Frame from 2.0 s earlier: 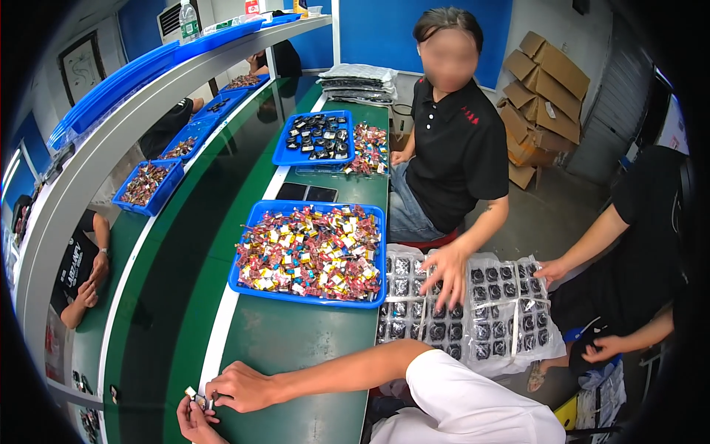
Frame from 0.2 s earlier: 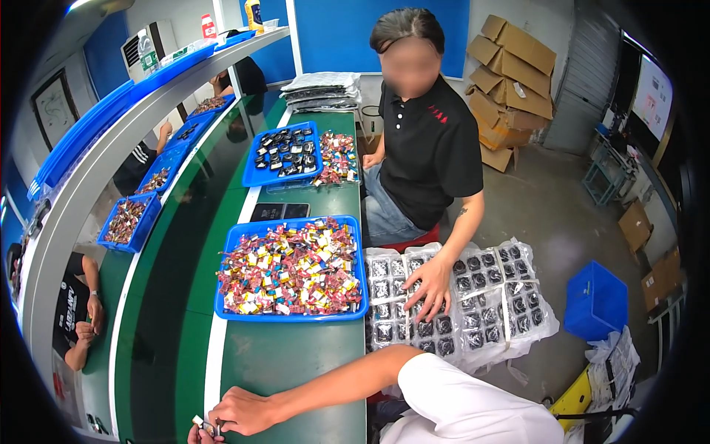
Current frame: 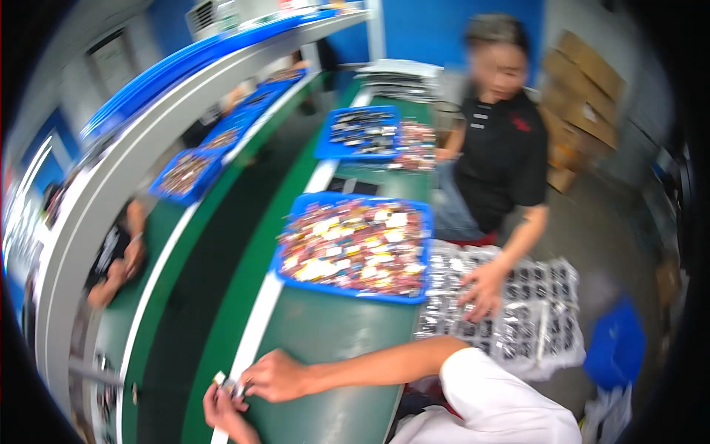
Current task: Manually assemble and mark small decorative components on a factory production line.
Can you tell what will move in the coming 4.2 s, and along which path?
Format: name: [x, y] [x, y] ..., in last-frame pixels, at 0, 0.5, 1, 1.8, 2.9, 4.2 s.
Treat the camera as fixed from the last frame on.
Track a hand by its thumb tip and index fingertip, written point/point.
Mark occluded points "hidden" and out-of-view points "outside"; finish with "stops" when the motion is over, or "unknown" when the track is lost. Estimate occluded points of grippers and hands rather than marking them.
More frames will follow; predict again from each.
small black component with yellow-white battery: [229, 384] [232, 379] [249, 376] stops
black tweezers: [244, 387] [262, 358] stops
left hand: [222, 390]/[219, 385] [232, 383]/[232, 378] [247, 379]/[245, 373] [253, 379]/[251, 370] stops
right hand: [252, 392]/[248, 384] [261, 373]/[260, 365] [264, 368]/[262, 360] stops

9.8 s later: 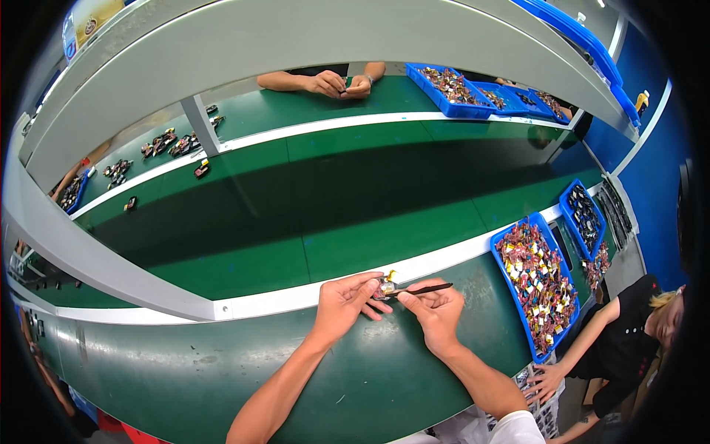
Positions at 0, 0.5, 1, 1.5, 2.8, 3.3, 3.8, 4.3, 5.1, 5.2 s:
small black component with yellow-white battery: [386, 285] [386, 286] [388, 290] [429, 288] [421, 304] [337, 232] [254, 230] stops
black tweezers: [422, 290] [421, 291] [421, 291] [392, 303] [398, 305] [400, 283] [388, 270] [392, 267] [419, 259] [417, 260]
left hand: [376, 280]/[384, 275] [376, 283]/[384, 277] [374, 283]/[382, 279] [357, 278]/[362, 279] [367, 287]/[371, 280] [287, 220]/[287, 212] [252, 210]/[248, 209] [272, 233]/[262, 221] [365, 300]/[359, 297] [363, 301]/[356, 301]
right hand: [403, 297]/[411, 289] [403, 296]/[409, 289] [401, 298]/[409, 290] [381, 306]/[383, 301] [384, 305]/[389, 302] [389, 285]/[399, 277] [380, 279]/[388, 273] [383, 279]/[392, 271] [406, 266]/[415, 264] [406, 266]/[415, 263]

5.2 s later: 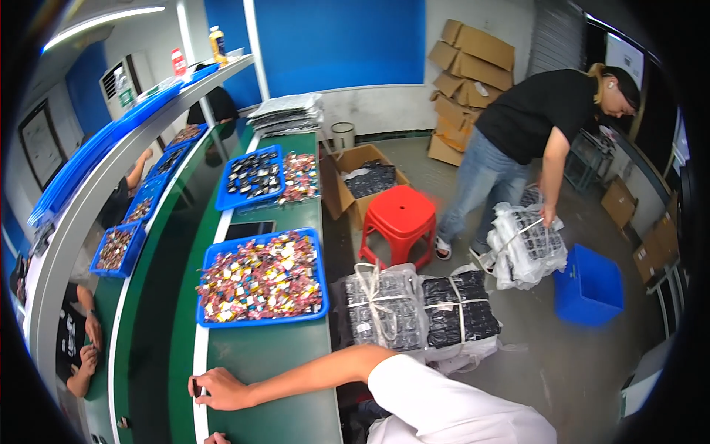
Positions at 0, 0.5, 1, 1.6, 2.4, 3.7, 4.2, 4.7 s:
black tweezers: [195, 388] [183, 386] [193, 398] [209, 390] [206, 395] [188, 406] [190, 404] [180, 402]
left hand: [217, 436]/[222, 438] [221, 426]/[220, 431] [255, 415]/[248, 411] [263, 412]/[261, 423] [266, 412]/[264, 422] [212, 423]/[203, 417] [207, 418]/[210, 415] [197, 414]/[199, 411]
right hand: [198, 398]/[197, 391] [185, 396]/[185, 387] [195, 404]/[192, 397] [206, 399]/[204, 398] [204, 399]/[202, 398] [194, 415]/[208, 412] [339, 401]/[340, 403] [421, 394]/[428, 404]

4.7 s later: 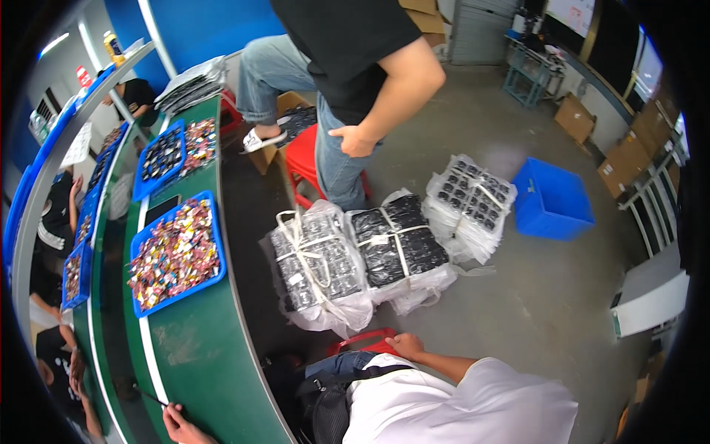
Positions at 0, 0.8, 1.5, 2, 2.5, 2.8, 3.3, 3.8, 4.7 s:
black tweezers: [153, 398] [168, 386] outside stops
left hand: [169, 406]/[171, 403] [181, 403]/[180, 401] outside outside outside [364, 438]/[359, 437] [356, 441]/[368, 439] outside/[358, 435] outside/[369, 440]
right hand: [386, 340]/[397, 349] [350, 310]/[356, 309] [309, 375]/[309, 376] [319, 395]/[323, 401] [301, 396]/[310, 399] [323, 420]/[321, 418] outside [344, 443]/[350, 440] outside

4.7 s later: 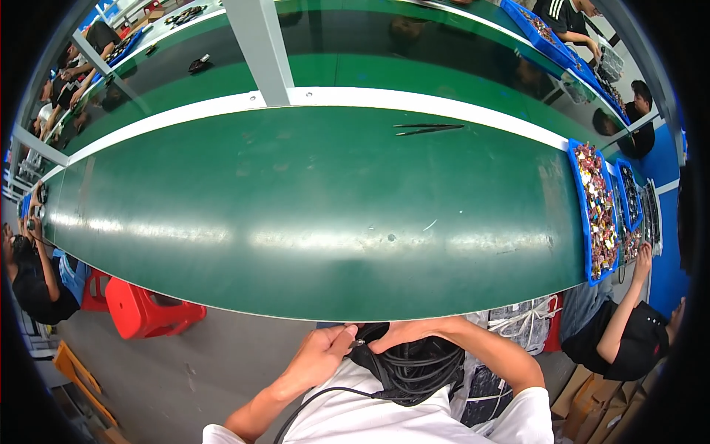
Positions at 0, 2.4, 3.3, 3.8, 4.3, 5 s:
left hand: [349, 329]/[355, 344] [343, 333]/[331, 336] [349, 331]/[351, 327] [351, 328]/[353, 323] [361, 326]/[361, 325] [337, 320]/[336, 313]
right hand: [368, 351]/[360, 325] [368, 328]/[371, 315] unknown

